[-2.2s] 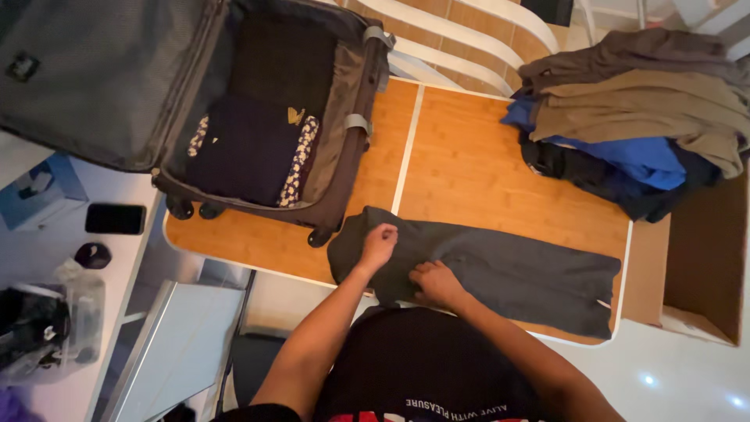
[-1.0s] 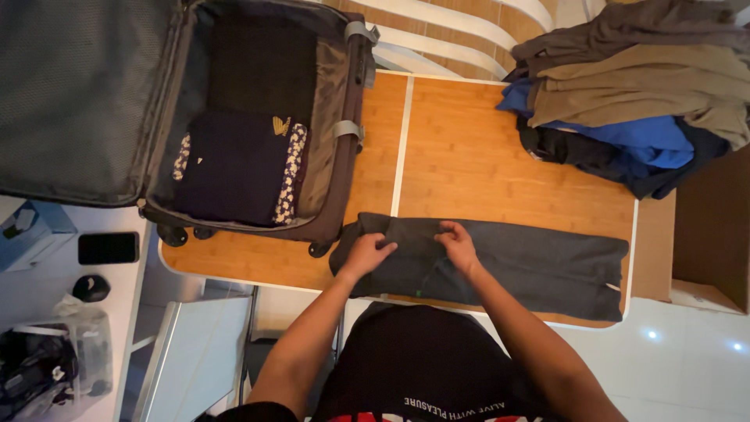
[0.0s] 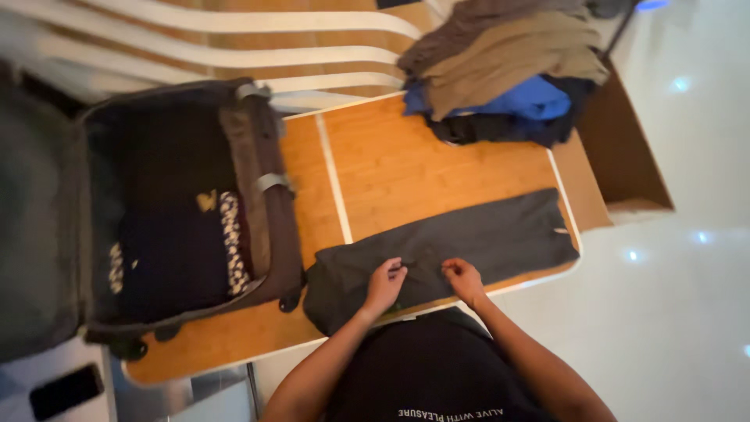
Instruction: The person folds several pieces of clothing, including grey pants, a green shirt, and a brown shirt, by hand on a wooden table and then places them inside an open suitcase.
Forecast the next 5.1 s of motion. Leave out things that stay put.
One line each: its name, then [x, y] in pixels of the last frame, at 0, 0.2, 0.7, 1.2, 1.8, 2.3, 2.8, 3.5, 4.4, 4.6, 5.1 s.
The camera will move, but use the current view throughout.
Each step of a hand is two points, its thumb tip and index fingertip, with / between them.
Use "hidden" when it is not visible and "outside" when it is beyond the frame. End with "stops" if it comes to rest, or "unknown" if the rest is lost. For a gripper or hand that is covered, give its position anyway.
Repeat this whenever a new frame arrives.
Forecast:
left hand: [405, 268]/[400, 259] [418, 256]/[421, 260] [450, 269]/[447, 259] [421, 271]/[420, 268] [464, 256]/[461, 237] [476, 258]/[449, 229] [451, 254]/[430, 230] [390, 285]/[367, 253] [495, 239]/[487, 224] [521, 235]/[516, 224] [503, 227]/[501, 226]
right hand: [444, 268]/[443, 264] [464, 265]/[464, 262] [516, 249]/[521, 239] [534, 240]/[534, 231] [471, 245]/[463, 228] [506, 227]/[516, 201] [498, 225]/[508, 199] [383, 280]/[376, 250] [539, 240]/[558, 231] [549, 234]/[572, 228] [538, 216]/[556, 224]

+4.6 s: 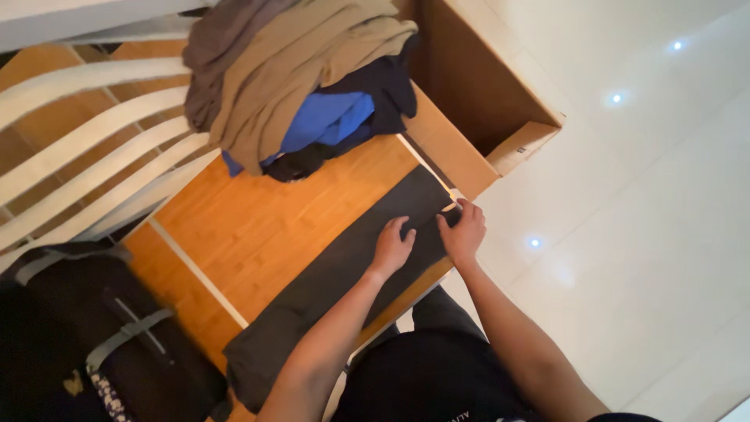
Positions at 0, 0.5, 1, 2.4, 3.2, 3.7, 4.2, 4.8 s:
dark grey polo shirt with green trim: [346, 278] [343, 279] [328, 297] [314, 306] [314, 290] [300, 306] [306, 301] [305, 300]
left hand: [413, 230]/[406, 218] [401, 221]/[404, 215] [358, 229]/[374, 226] [353, 289]/[341, 275] [307, 280]/[310, 273] [274, 319]/[254, 320] [308, 303]/[279, 288] [307, 305]/[278, 290]
right hand: [439, 217]/[459, 201] [421, 204]/[446, 200] [397, 223]/[404, 209] [371, 256]/[380, 247] [327, 323]/[315, 300] [318, 319]/[302, 302] [300, 300]/[281, 277] [302, 290]/[290, 266]

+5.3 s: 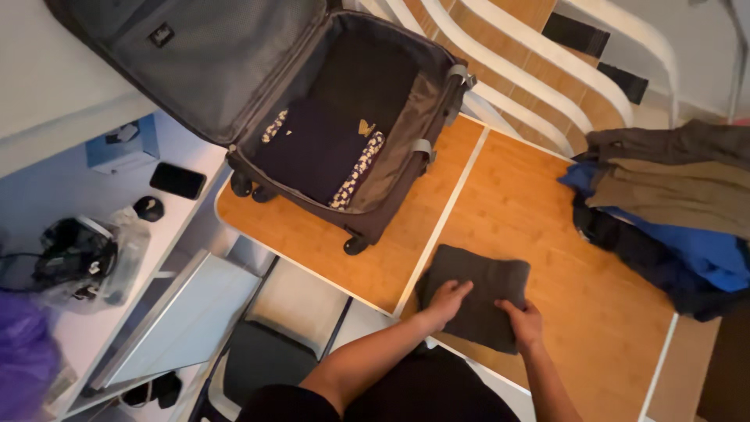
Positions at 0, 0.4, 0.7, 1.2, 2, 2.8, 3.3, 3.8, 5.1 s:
dark grey polo shirt with green trim: [476, 295] [469, 279] [473, 296] [479, 286] [384, 293] [344, 183] [312, 137] [302, 132] [316, 133]
left hand: [471, 283]/[459, 281] [411, 255]/[455, 254] [397, 254]/[444, 247] [419, 261]/[454, 246] [271, 243]/[320, 240] [301, 159]/[305, 142] [280, 116]/[274, 101] [290, 129]/[267, 80] [300, 168]/[303, 124]
right hand: [499, 301]/[505, 299] [478, 319]/[473, 294] [497, 344]/[482, 335] [498, 349]/[482, 314] [432, 324]/[417, 306] [375, 186]/[377, 171] [332, 137]/[343, 122] [305, 150]/[352, 105] [310, 164]/[330, 132]

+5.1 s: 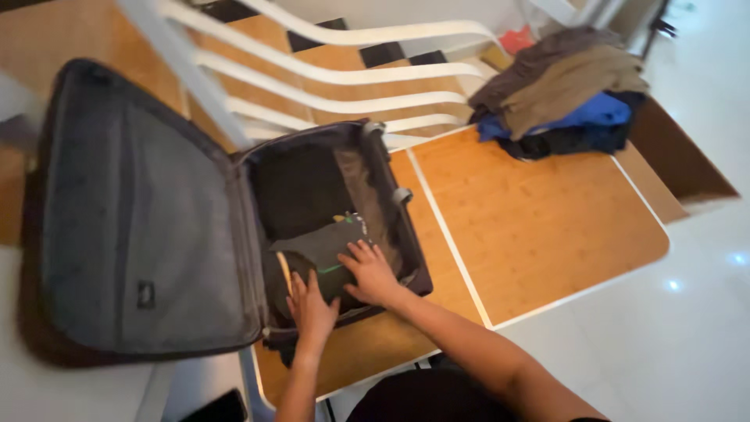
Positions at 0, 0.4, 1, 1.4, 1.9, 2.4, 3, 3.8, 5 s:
tan T-shirt: [571, 86] [571, 86] [571, 86] [571, 86] [571, 86] [571, 86] [571, 86] [572, 87] [538, 223]
left hand: [339, 303]/[310, 270] [362, 300]/[352, 278] [448, 309]/[445, 290] [506, 321]/[492, 302] [525, 297]/[513, 279] [522, 248]/[511, 229] [542, 189]/[529, 182] [536, 129]/[541, 137] [494, 262]/[485, 259]
right hand: [347, 291]/[340, 254] [369, 296]/[363, 277] [472, 310]/[469, 289] [540, 307]/[535, 289] [552, 293]/[550, 278] [551, 249]/[549, 235] [566, 176]/[564, 168] [565, 105]/[564, 114] [563, 228]/[560, 231]

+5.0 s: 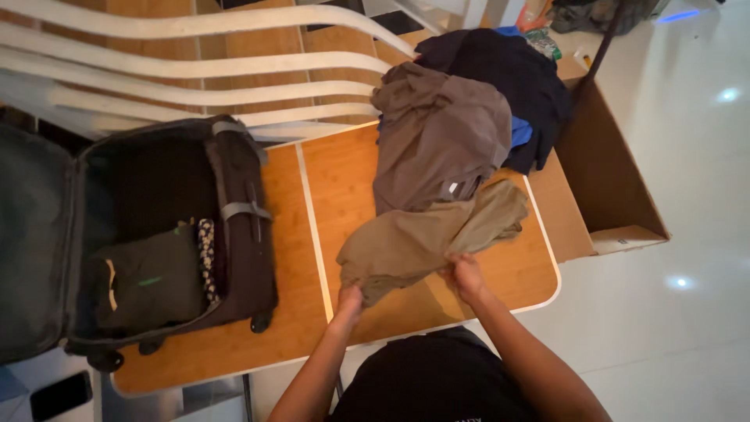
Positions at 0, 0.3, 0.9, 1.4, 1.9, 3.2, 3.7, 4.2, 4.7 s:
tan T-shirt: [428, 238] [404, 267] [378, 288] [392, 285] [392, 285] [370, 282] [356, 274] [377, 246] [401, 217]
grey-brown shirt: [439, 138] [439, 138] [432, 157] [454, 126] [551, 4] [444, 78] stops
left hand: [364, 274]/[365, 267] [375, 275]/[378, 279] [365, 307]/[357, 295] [427, 220]/[387, 188] [498, 51]/[493, 29] [368, 282]/[365, 273] [383, 279]/[364, 248] [350, 234]/[357, 221] [341, 220]/[331, 198]
right hand: [448, 249]/[446, 252] [409, 292]/[405, 290] [428, 220]/[426, 228] [448, 196]/[430, 178] [557, 71]/[552, 35] [384, 290]/[383, 270] [398, 242]/[392, 238] [467, 215]/[470, 198] [491, 183]/[495, 162]

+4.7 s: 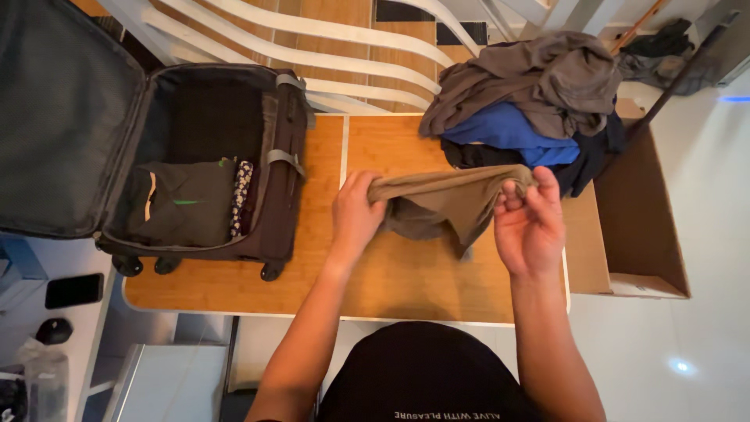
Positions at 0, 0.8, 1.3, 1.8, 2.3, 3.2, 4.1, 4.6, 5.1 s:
tan T-shirt: [445, 202] [425, 196] [432, 187] [413, 236] [461, 210] [496, 168] [437, 199] [410, 215] [408, 216]
left hand: [381, 196]/[378, 173] [361, 168]/[363, 164] [388, 162]/[398, 176] [417, 259]/[414, 223] [389, 222]/[394, 217] [409, 244]/[421, 241] [400, 227]/[411, 227] [336, 258]/[338, 252] [339, 263]/[345, 265]
right hand: [535, 191]/[544, 172] [527, 171]/[533, 157] [493, 176]/[532, 119] [436, 228]/[426, 216] [498, 185]/[493, 163] [579, 62]/[615, 43] [400, 150]/[403, 100] [432, 228]/[430, 225] [442, 237]/[439, 243]

